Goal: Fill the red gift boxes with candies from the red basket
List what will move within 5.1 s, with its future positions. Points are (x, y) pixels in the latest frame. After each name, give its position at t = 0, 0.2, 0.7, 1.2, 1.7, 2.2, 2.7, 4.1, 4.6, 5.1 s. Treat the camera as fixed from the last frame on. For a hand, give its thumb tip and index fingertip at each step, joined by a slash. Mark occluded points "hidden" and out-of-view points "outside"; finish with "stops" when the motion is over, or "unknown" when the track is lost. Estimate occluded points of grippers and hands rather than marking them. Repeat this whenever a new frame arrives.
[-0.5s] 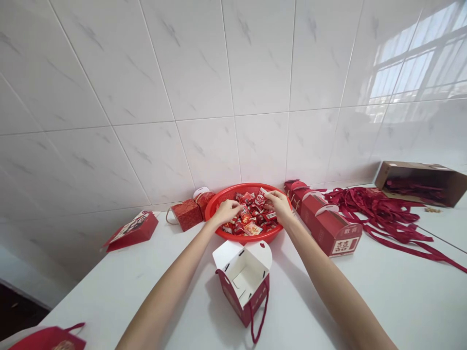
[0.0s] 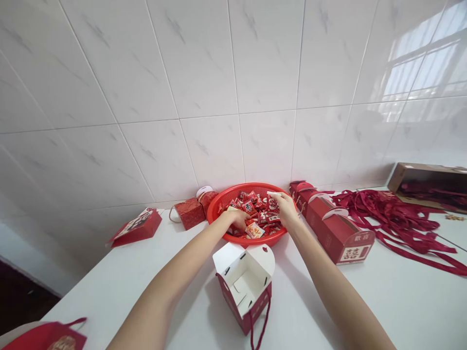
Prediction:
left hand: (239, 233)/(251, 221) (240, 233)/(246, 225) (246, 215)/(250, 209) (235, 207)/(238, 208) (241, 219)/(239, 216) (242, 210)/(242, 213) (252, 201)/(250, 197) (257, 195)/(255, 201) (253, 209)/(250, 204) unknown

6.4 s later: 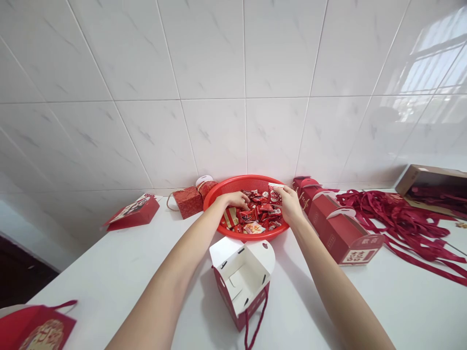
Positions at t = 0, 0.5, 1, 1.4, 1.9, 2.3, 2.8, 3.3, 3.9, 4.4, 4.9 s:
left hand: (247, 211)/(249, 207) (254, 197)/(247, 194) (239, 205)/(240, 205) (240, 213)/(241, 210) (241, 217)/(241, 212) (243, 199)/(243, 201) (252, 197)/(255, 195) (255, 188)/(255, 188) (253, 188)/(255, 189) (241, 209)/(240, 205) unknown

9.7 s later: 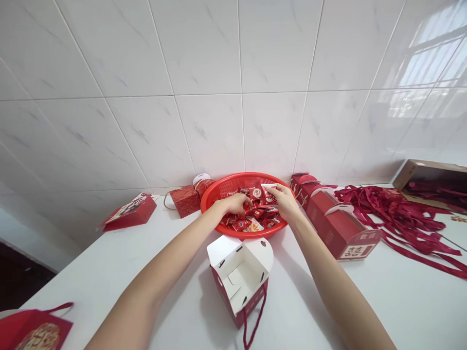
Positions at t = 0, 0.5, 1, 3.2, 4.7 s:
left hand: (243, 217)/(252, 209) (248, 210)/(254, 211) (248, 189)/(244, 193) (248, 233)/(260, 223) (247, 213)/(245, 215)
right hand: (265, 187)/(266, 189) (265, 186)/(266, 187) (267, 186)/(267, 186) (269, 185)/(271, 182) (273, 183)/(271, 180)

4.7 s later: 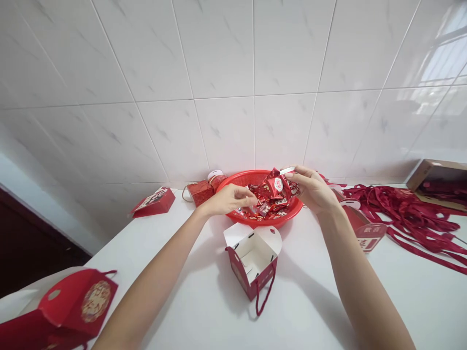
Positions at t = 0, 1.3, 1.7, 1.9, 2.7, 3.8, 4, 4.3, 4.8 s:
red gift box with cord handles: (253, 264) (254, 276) (254, 276) (253, 275) (250, 275) (265, 274) (266, 275) (265, 275) (262, 276)
handful of wrapped candies: (281, 184) (247, 280) hidden hidden hidden hidden hidden hidden hidden
left hand: (259, 202)/(256, 206) (226, 273)/(241, 240) (235, 295)/(256, 251) (241, 278)/(252, 255) (251, 278)/(254, 249) (258, 261)/(254, 253) (257, 261)/(255, 253) (259, 261)/(254, 251) (242, 253)/(245, 240)
right hand: (283, 176)/(280, 175) (263, 227)/(263, 225) (264, 259)/(263, 232) (261, 259)/(258, 241) (269, 256)/(279, 273) (264, 258)/(266, 245) (264, 258)/(265, 250) (265, 250)/(268, 250) (303, 254)/(294, 236)

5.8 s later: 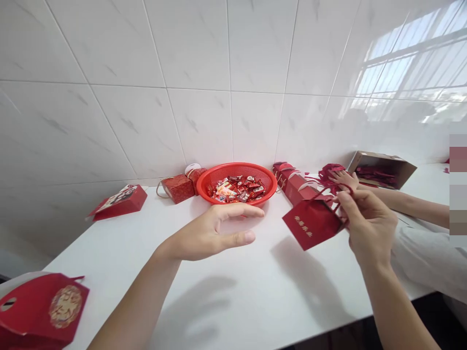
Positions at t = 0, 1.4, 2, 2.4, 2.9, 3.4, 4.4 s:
red gift box with cord handles: (314, 220) (332, 224) stops
red gift box with cord handles: (42, 313) (42, 313) (196, 237) (235, 235) (262, 240) (254, 249) (250, 234)
right hand: (339, 193)/(338, 199) (288, 223)/(286, 221) (277, 234)/(275, 235) (266, 245)/(257, 227) (276, 227)/(276, 228) (275, 247)/(266, 215) (282, 219)/(273, 208)

